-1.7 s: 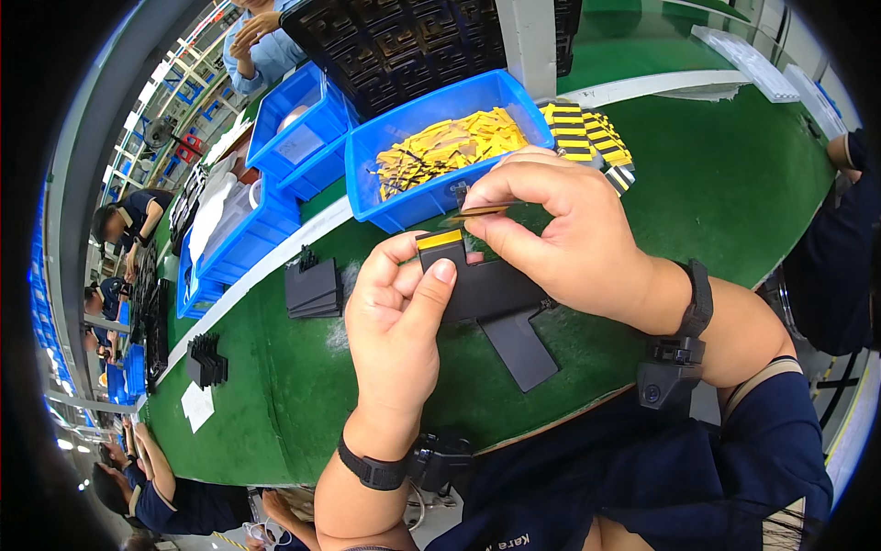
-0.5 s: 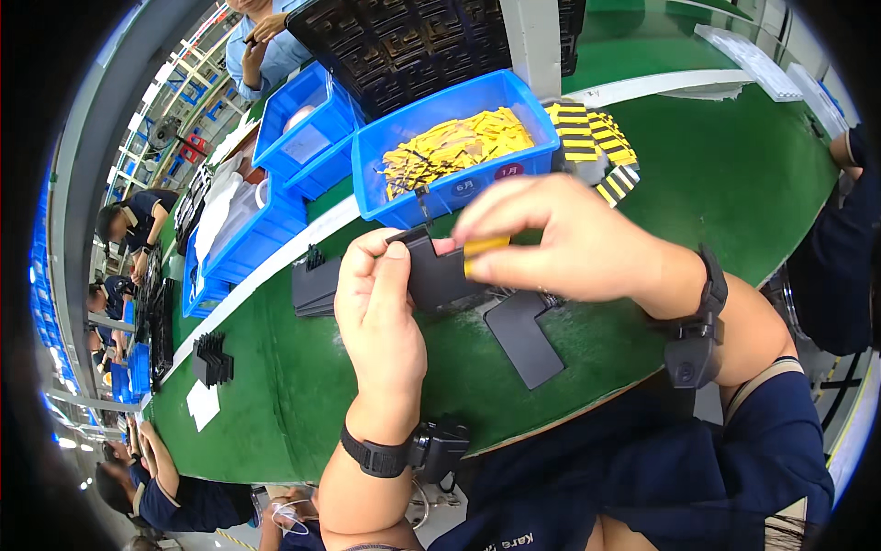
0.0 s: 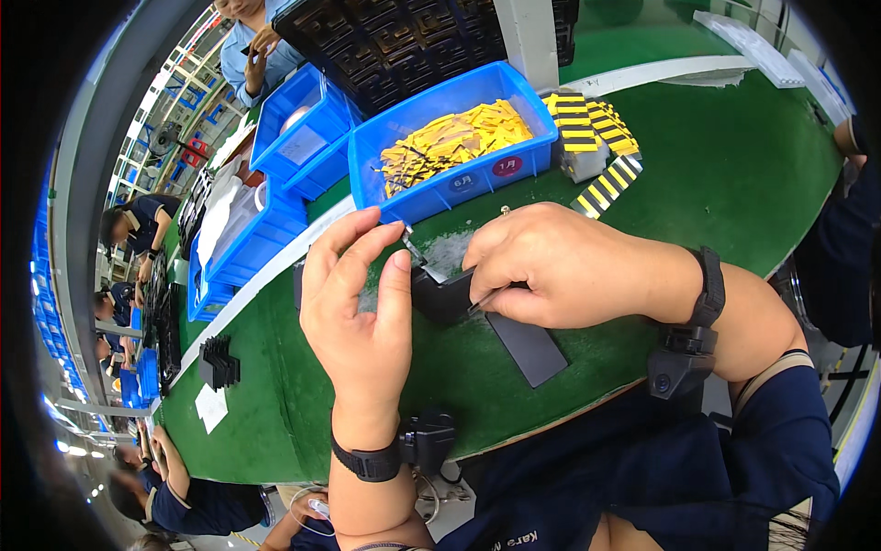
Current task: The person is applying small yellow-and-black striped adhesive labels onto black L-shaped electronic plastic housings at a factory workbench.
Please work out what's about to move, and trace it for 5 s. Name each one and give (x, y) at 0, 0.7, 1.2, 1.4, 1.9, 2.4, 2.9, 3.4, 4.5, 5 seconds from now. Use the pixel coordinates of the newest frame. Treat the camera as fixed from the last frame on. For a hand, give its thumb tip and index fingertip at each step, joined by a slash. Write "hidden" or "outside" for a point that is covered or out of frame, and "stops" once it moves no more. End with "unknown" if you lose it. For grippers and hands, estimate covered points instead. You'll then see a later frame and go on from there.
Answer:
black L-shaped housing: (449, 299) (447, 296) (311, 279) stops
black L-shaped housing: (529, 346) (529, 346) (529, 346) (529, 346) (529, 346) (529, 346) (500, 309) (503, 309) (487, 301) (487, 307)
small yellow-and-black label strip: hidden hidden (467, 233) (470, 233) (468, 245) (476, 203) hidden hidden hidden hidden
yellow-and-black adhesive label: hidden hidden hidden hidden hidden (471, 217) (479, 250) (474, 254) (451, 255) (452, 257)
left hand: (399, 257)/(391, 232) (405, 258)/(408, 247) (279, 260)/(265, 252) (311, 246)/(281, 226) (451, 264)/(427, 221) (495, 306)/(471, 253) (485, 274)/(477, 248) (489, 276)/(482, 246) (463, 269)/(460, 242) (462, 270)/(458, 243)
right hand: (501, 301)/(486, 297) (502, 299)/(490, 298) (482, 238)/(476, 230) (476, 243)/(464, 228) (464, 242)/(454, 232) (475, 203)/(464, 189) (481, 227)/(472, 216) (481, 235)/(476, 226) (486, 248)/(487, 242) (490, 258)/(491, 253)

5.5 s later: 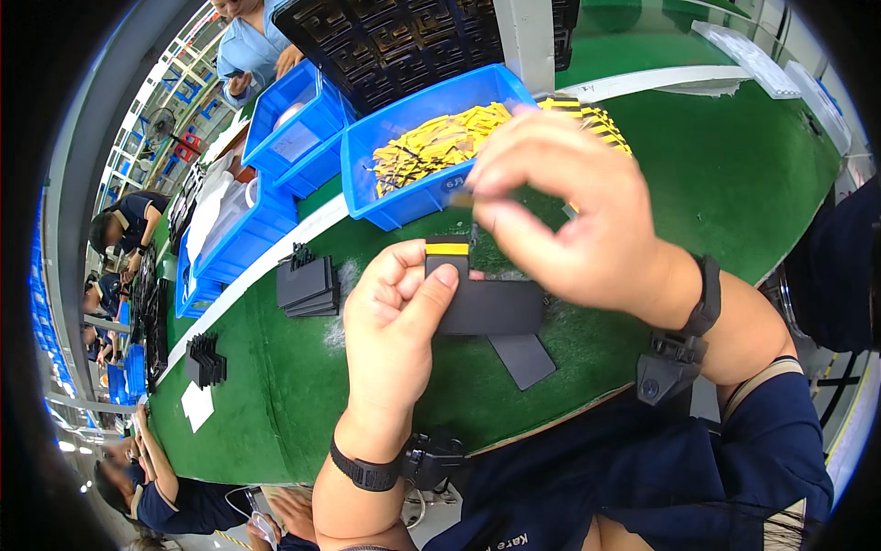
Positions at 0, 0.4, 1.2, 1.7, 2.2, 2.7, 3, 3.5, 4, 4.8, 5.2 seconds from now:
black L-shaped housing: (479, 303) (477, 299) (476, 290) (453, 285) (443, 306) (440, 307) (440, 308) (441, 306) (438, 306) stops
left hand: (454, 269)/(453, 244) (452, 272)/(430, 237) (459, 270)/(436, 239) (389, 250)/(397, 235) (394, 264)/(381, 228) (399, 266)/(389, 244) (398, 267)/(396, 251) (397, 262)/(400, 256) (398, 263)/(397, 245) (396, 259)/(399, 253) (396, 259)/(389, 232)
right hand: (491, 210)/(494, 206) (471, 255)/(465, 240) (477, 239)/(483, 231) (476, 199)/(472, 196) (490, 300)/(487, 302) (486, 306)/(486, 305) (486, 305)/(486, 305) (484, 301)/(483, 303) (483, 304)/(481, 306) (480, 303)/(474, 305) (475, 295)/(466, 294)

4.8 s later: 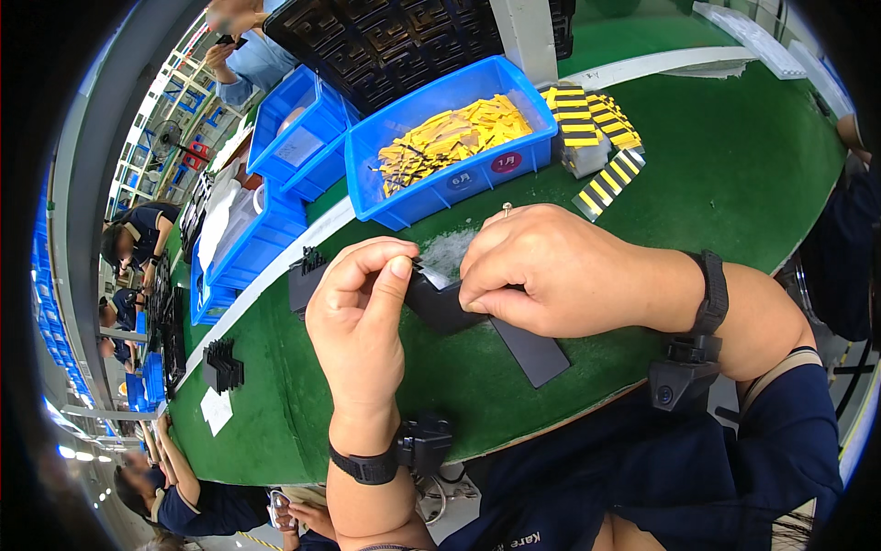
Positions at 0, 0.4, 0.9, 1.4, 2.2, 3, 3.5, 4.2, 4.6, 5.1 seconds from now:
black L-shaped housing: (446, 307) (444, 301) (433, 279) (310, 286) stops
black L-shaped housing: (533, 350) (533, 350) (533, 350) (533, 350) (533, 350) (513, 338) (489, 303) stops
small yellow-and-black label strip: hidden hidden hidden (465, 242) (465, 261) (467, 227) (473, 250) (471, 247) (466, 250) (455, 246)
left hand: (404, 260)/(407, 253) (403, 260)/(396, 233) (409, 255)/(400, 231) (269, 268)/(248, 262) (443, 265)/(439, 237) (512, 307)/(493, 282) (466, 268)/(457, 245) stops
right hand: (490, 301)/(484, 302) (485, 293)/(476, 292) (480, 276)/(468, 273) (472, 248)/(465, 238) (464, 248)/(461, 244) (480, 218)/(465, 209) (482, 235)/(476, 229) (483, 229)/(480, 223) (481, 233)/(477, 225) (487, 237)/(484, 224)

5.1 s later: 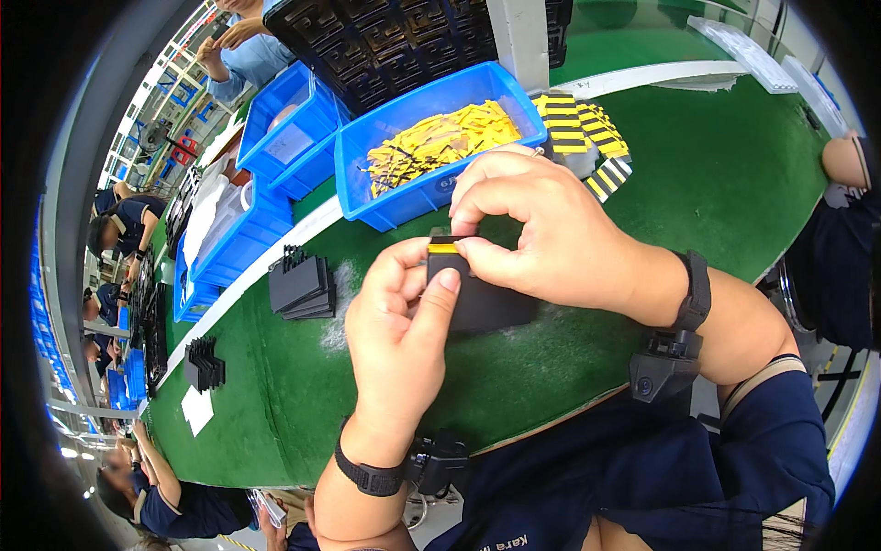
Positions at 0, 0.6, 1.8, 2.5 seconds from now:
black L-shaped housing: (476, 303) (477, 311) (470, 283) (463, 278)
left hand: (458, 272)/(445, 244) (454, 273)/(448, 248) (450, 269)/(426, 235) (443, 259)/(425, 234)
right hand: (475, 239)/(473, 226) (477, 216)/(484, 208) (472, 233)/(479, 229) (481, 187)/(482, 178)

